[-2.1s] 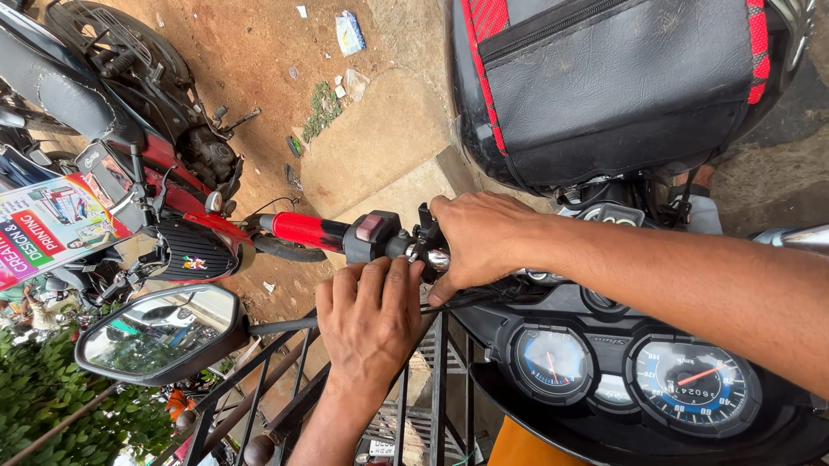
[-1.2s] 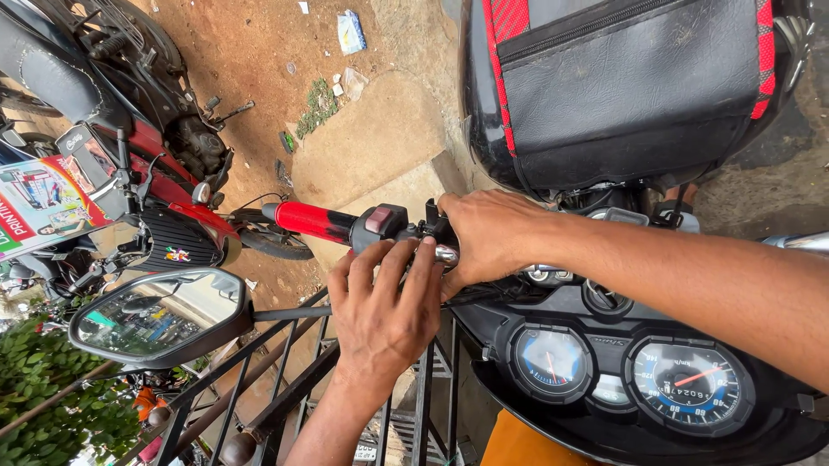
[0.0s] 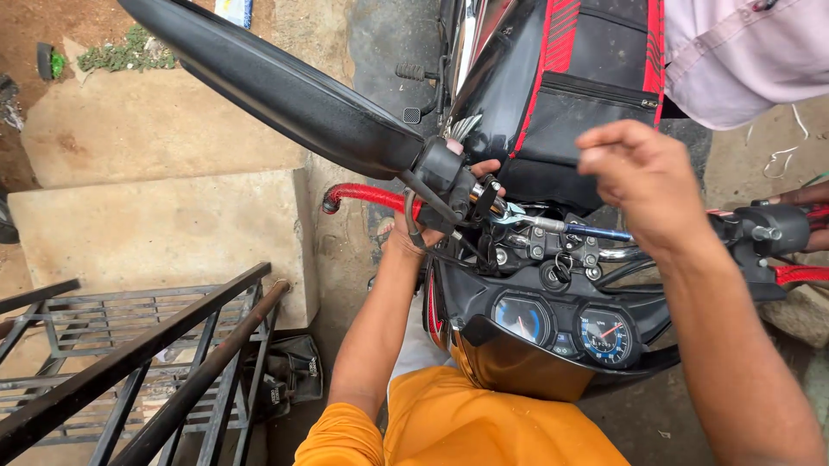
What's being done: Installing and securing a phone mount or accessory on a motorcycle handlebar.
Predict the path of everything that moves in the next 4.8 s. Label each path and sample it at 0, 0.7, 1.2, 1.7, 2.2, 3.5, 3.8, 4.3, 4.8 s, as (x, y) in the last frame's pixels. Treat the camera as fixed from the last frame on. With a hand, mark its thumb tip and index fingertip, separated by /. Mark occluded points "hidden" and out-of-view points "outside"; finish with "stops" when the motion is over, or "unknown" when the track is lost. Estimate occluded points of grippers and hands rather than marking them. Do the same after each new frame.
silver Allen key: hidden (590, 269) (558, 245) (509, 228) (497, 225) (501, 228) (496, 229) (503, 228) (504, 229)
black phone mount clamp: (486, 197) (501, 197) (515, 191) (528, 190) (531, 188) hidden hidden hidden hidden
left hand: (414, 160)/(460, 143) (440, 189)/(480, 170) (451, 188)/(480, 178) (460, 190)/(486, 175) (437, 187)/(491, 172) (467, 187)/(498, 159) (465, 190)/(495, 156) stops
right hand: (593, 162)/(587, 151) (610, 233)/(592, 205) (572, 219)/(548, 224) (520, 233)/(521, 224) (497, 233)/(498, 230) (504, 223)/(509, 222) (504, 230)/(499, 223) stops

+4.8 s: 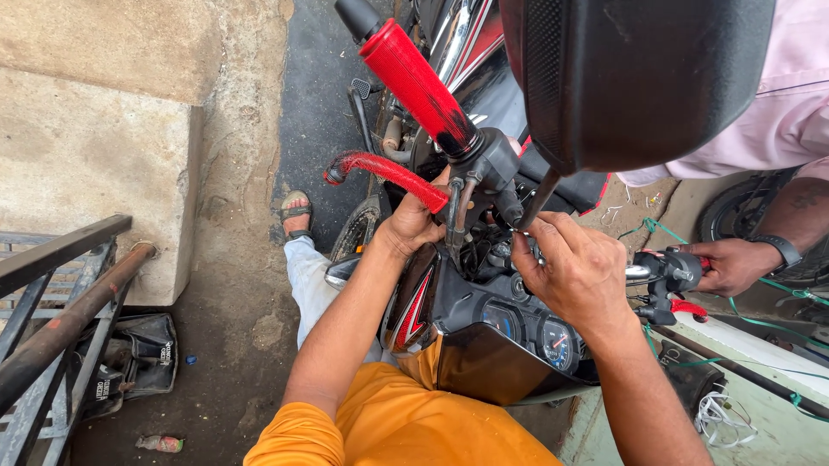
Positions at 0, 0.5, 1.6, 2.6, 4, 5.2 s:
left hand: (448, 186)/(473, 155) (454, 187)/(479, 148) (463, 184)/(490, 153) (468, 182)/(498, 152) (459, 179)/(489, 152) (438, 175)/(466, 162)
right hand: (519, 236)/(526, 226) (508, 236)/(519, 218) (509, 233)/(512, 225) (515, 235)/(520, 224) (506, 224)/(516, 216) (512, 228)/(527, 224)

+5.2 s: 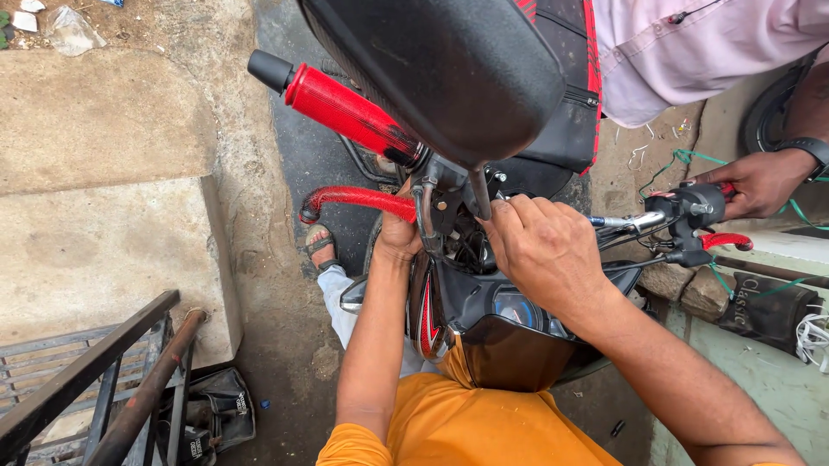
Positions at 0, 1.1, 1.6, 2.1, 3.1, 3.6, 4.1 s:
silver Allen key: hidden (535, 261) (507, 219) (502, 223) (508, 224) (498, 225) (492, 232)
left hand: (414, 184)/(440, 163) (404, 179)/(435, 170) (403, 182)/(438, 170) (424, 188)/(443, 151) (427, 184)/(441, 149) (432, 185)/(444, 148) (430, 172)/(469, 157)
right hand: (486, 222)/(499, 215) (556, 247)/(552, 227) (524, 227)/(524, 218) (519, 236)/(511, 228) (516, 238)/(517, 225) (528, 249)/(518, 229) (500, 261)/(506, 243)

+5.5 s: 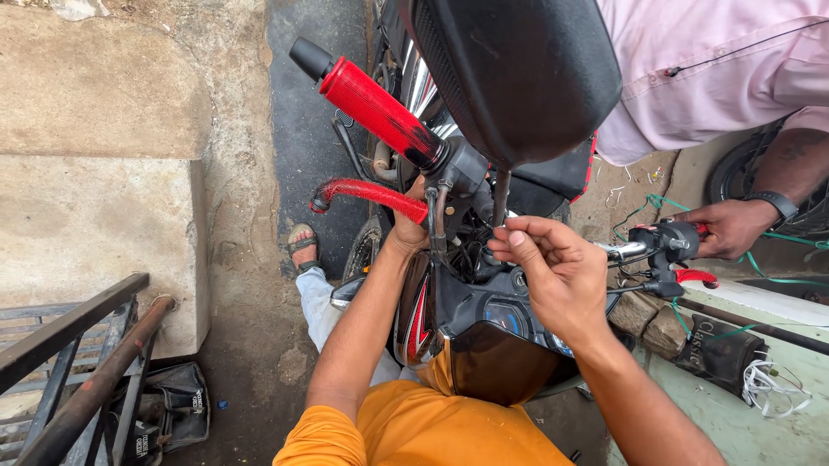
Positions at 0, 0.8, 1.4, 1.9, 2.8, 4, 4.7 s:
silver Allen key: (497, 229) (493, 230) (503, 228) (498, 236) (507, 190) (509, 206) (510, 204)
left hand: (428, 182)/(446, 161) (421, 172)/(449, 163) (417, 181)/(440, 163) (418, 178)/(463, 172) (417, 178)/(459, 171) (414, 177)/(440, 174) (413, 173)/(473, 169)
right hand: (516, 235)/(509, 222) (502, 251)/(507, 237) (503, 234)/(503, 218) (504, 245)/(513, 233) (523, 218)/(519, 195) (523, 214)/(526, 195) (521, 239)/(516, 211)

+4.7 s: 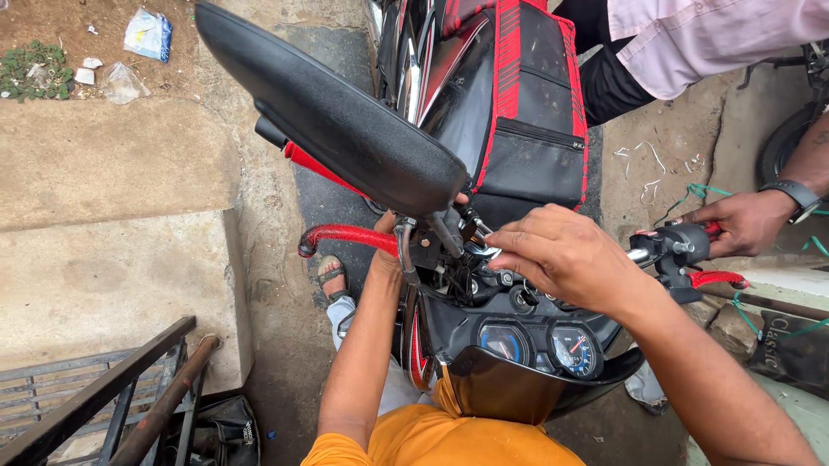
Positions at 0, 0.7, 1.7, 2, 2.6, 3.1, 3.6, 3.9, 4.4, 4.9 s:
silver Allen key: (483, 233) (484, 235) (473, 253) (482, 242) (480, 236) (480, 244) (476, 245) (481, 259) (478, 252) (484, 253)
black phone mount clamp: (468, 221) (470, 227) (468, 231) (466, 235) (466, 238) (476, 241) hidden hidden hidden hidden
left hand: (392, 208)/(457, 195) (409, 216)/(414, 208) (397, 217)/(409, 216) (392, 199)/(433, 184) (401, 193)/(443, 187) (407, 214)/(416, 205) (407, 206)/(426, 200) (409, 209)/(427, 206) stops
right hand: (497, 266)/(489, 239) (487, 256)/(492, 242) (481, 264)/(484, 247) (476, 276)/(484, 256) (481, 263)/(487, 244) (480, 261)/(490, 246) (483, 260)/(487, 241) (481, 281)/(481, 247) (484, 258)/(487, 244) (482, 270)/(475, 241)

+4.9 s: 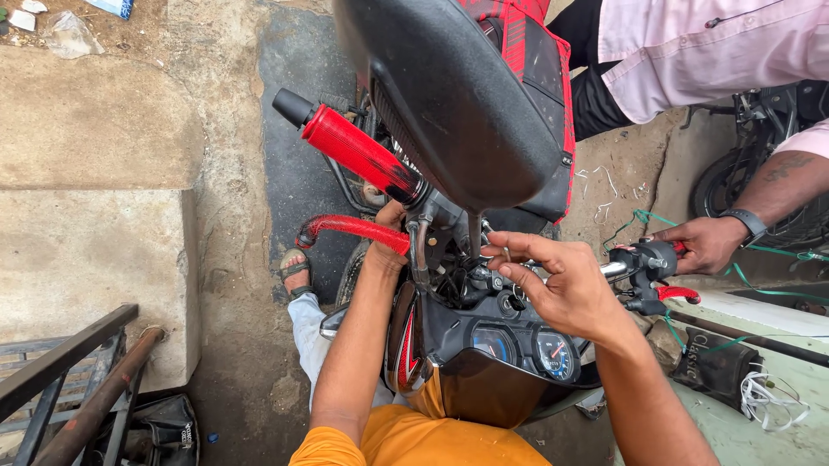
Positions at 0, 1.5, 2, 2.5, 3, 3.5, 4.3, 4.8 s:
silver Allen key: (503, 249) (496, 239) (491, 233) (495, 237) (497, 248) (495, 237) (497, 229) (495, 223)
left hand: (409, 199)/(426, 202) (408, 199)/(421, 199) (408, 200)/(425, 202) (411, 198)/(429, 196) (403, 191)/(444, 188) (402, 193)/(454, 187) (408, 197)/(458, 195) (406, 195)/(445, 195)
right hand: (500, 265)/(494, 236) (501, 249)/(504, 227) (501, 262)/(500, 233) (504, 246)/(508, 228) (493, 264)/(492, 228) (500, 248)/(500, 225) (497, 237)/(498, 222) (501, 227)/(518, 236)

